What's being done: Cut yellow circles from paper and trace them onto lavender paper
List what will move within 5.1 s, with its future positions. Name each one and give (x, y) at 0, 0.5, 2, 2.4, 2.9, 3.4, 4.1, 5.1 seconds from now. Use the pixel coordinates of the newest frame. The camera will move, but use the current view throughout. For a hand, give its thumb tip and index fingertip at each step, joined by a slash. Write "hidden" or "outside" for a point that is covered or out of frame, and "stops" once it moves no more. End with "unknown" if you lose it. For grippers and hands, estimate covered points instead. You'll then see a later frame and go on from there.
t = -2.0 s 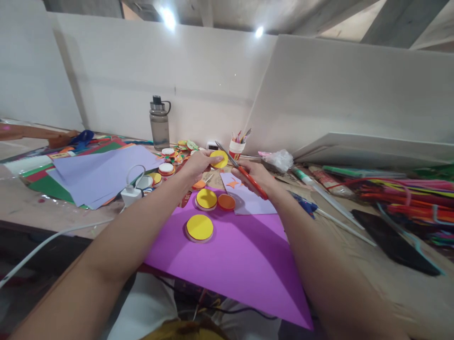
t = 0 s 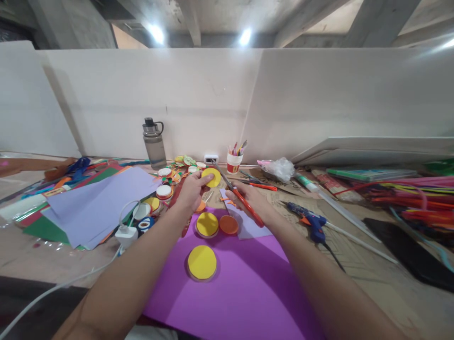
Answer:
red-handled scissors: (239, 196) (240, 196) (237, 197) (245, 194) (241, 188) (241, 197) (241, 199) (256, 193)
right hand: (225, 193)/(232, 197) (226, 194)/(232, 199) (224, 197)/(232, 201) (235, 192)/(240, 194) (230, 190)/(232, 188) (227, 196)/(231, 199) (228, 196)/(229, 199) (257, 195)/(260, 192)

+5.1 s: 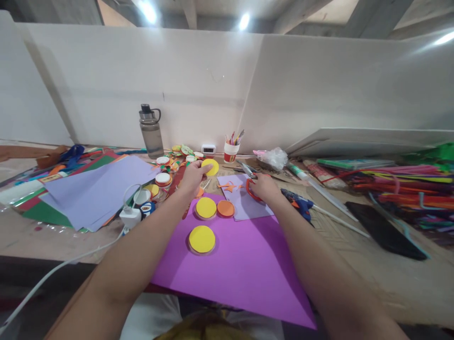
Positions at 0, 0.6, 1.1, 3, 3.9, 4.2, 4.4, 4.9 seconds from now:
red-handled scissors: (250, 180) (248, 189) stops
small yellow paper circle stack: (210, 167) (214, 169) (212, 169) (225, 175) (227, 169) (237, 172) (235, 176) (235, 181)
orange paper circle: hidden hidden hidden hidden (219, 170) (215, 172) (211, 172) (224, 182)
left hand: (215, 166)/(210, 166) (220, 167)/(214, 169) (217, 166)/(212, 167) (223, 165)/(223, 170) (219, 163)/(224, 168) (212, 165)/(220, 168) (213, 169)/(213, 166) (228, 184)/(227, 178)
right hand: (251, 182)/(254, 180) (240, 185)/(239, 189) (237, 181)/(235, 181) (219, 183)/(218, 164) (224, 174)/(222, 160) (230, 177)/(232, 162) (230, 183)/(230, 167) (229, 188)/(229, 173)

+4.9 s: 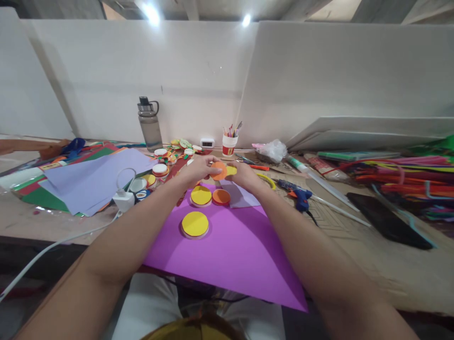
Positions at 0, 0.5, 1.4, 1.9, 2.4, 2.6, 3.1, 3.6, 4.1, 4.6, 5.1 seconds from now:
small yellow paper circle stack: (231, 171) (233, 167) (221, 166) (217, 176) (198, 168) (196, 171) (199, 172) stops
thin white paper strip: hidden hidden hidden hidden hidden hidden hidden hidden (217, 144) (224, 149) (193, 250)
left hand: (223, 172)/(222, 166) (222, 177)/(223, 174) (220, 166)/(219, 163) (195, 146)/(195, 144) (190, 144)/(189, 142) (189, 145)/(188, 143) (190, 147)/(189, 145) (194, 149)/(192, 147) (195, 147)/(194, 146) (193, 138)/(190, 138) (199, 152)/(199, 150)
right hand: (225, 177)/(225, 164) (228, 173)/(229, 159) (221, 164)/(217, 155) (218, 173)/(216, 168) (201, 165)/(202, 161) (197, 169)/(197, 165) (210, 174)/(202, 164) (211, 167)/(205, 170) (230, 139)/(225, 142) (243, 152)/(242, 157) (204, 199)/(196, 183)

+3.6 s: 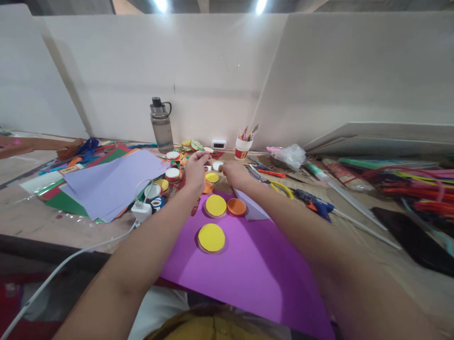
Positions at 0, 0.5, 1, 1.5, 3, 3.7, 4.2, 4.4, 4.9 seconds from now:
medium yellow-topped circle stack: (216, 206) (216, 206) (216, 206) (215, 204) (237, 172) (238, 172) (238, 173) (241, 171) (230, 163)
thin white paper strip: hidden (234, 150) (245, 160) (211, 264) stops
left hand: (210, 155)/(208, 153) (212, 153)/(211, 152) (210, 145)/(208, 145) (216, 158)/(215, 156) (232, 156)/(245, 167) (246, 179)/(246, 170) (247, 180)/(246, 173) (242, 166)/(247, 174) (235, 168)/(234, 160)
right hand: (224, 172)/(219, 174) (249, 145)/(242, 148) (269, 168)/(266, 171) (222, 211)/(213, 193) (234, 183)/(241, 158) (238, 183)/(240, 161) (236, 183)/(240, 161) (236, 181)/(242, 159) (236, 181)/(247, 155)

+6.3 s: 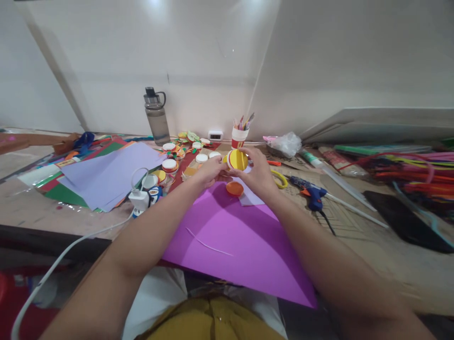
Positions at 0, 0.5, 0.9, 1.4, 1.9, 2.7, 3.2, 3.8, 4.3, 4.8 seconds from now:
large yellow-topped circle stack: (238, 160) (232, 158) (210, 147) (236, 161) (213, 147) (190, 140) (190, 139) (189, 139) (192, 139) (198, 142)
orange circle stack: (235, 189) (235, 189) (235, 189) (235, 189) (236, 188) (219, 174) (201, 174) (200, 171) (198, 177) (198, 177)
left hand: (234, 168)/(234, 162) (235, 160)/(231, 157) (212, 148)/(207, 146) (235, 154)/(234, 159) (210, 145)/(212, 144) (186, 138)/(187, 139) (187, 138)/(186, 140) (186, 136)/(187, 139) (189, 138)/(189, 139) (196, 140)/(196, 140)
right hand: (232, 170)/(238, 150) (231, 168)/(236, 146) (238, 164)/(240, 151) (232, 169)/(235, 149) (229, 182)/(232, 163) (215, 180)/(218, 162) (196, 181)/(197, 167) (196, 175)/(196, 164) (210, 172)/(209, 164) (210, 162)/(210, 159)

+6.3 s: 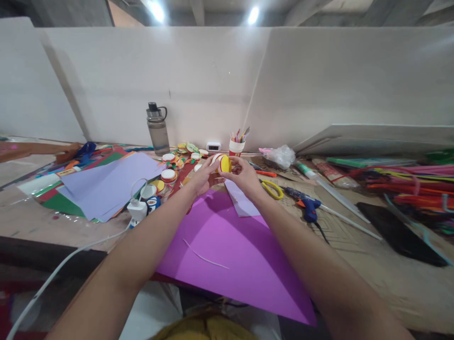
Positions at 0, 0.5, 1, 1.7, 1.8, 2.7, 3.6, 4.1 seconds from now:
large yellow-topped circle stack: (222, 164) (219, 166) (200, 160) (203, 171) (203, 172) (204, 175) hidden hidden
small lavender paper sheet: (245, 198) (245, 198) (245, 198) (245, 198) (245, 198) (248, 192) (241, 153) (230, 147)
single yellow paper circle: (226, 164) (227, 164) (231, 160) (236, 158) (243, 158) (247, 165) (267, 159) hidden
left hand: (222, 160)/(223, 156) (219, 158)/(222, 161) (197, 158)/(198, 160) (209, 167)/(207, 164) (219, 172)/(220, 175) (234, 181)/(230, 181) (211, 151)/(212, 150) (203, 144)/(203, 147)
right hand: (220, 173)/(226, 158) (222, 170)/(226, 159) (228, 165)/(232, 161) (231, 162)/(236, 159) (241, 156)/(245, 153) (243, 167)/(247, 166) (272, 157)/(267, 161) unknown

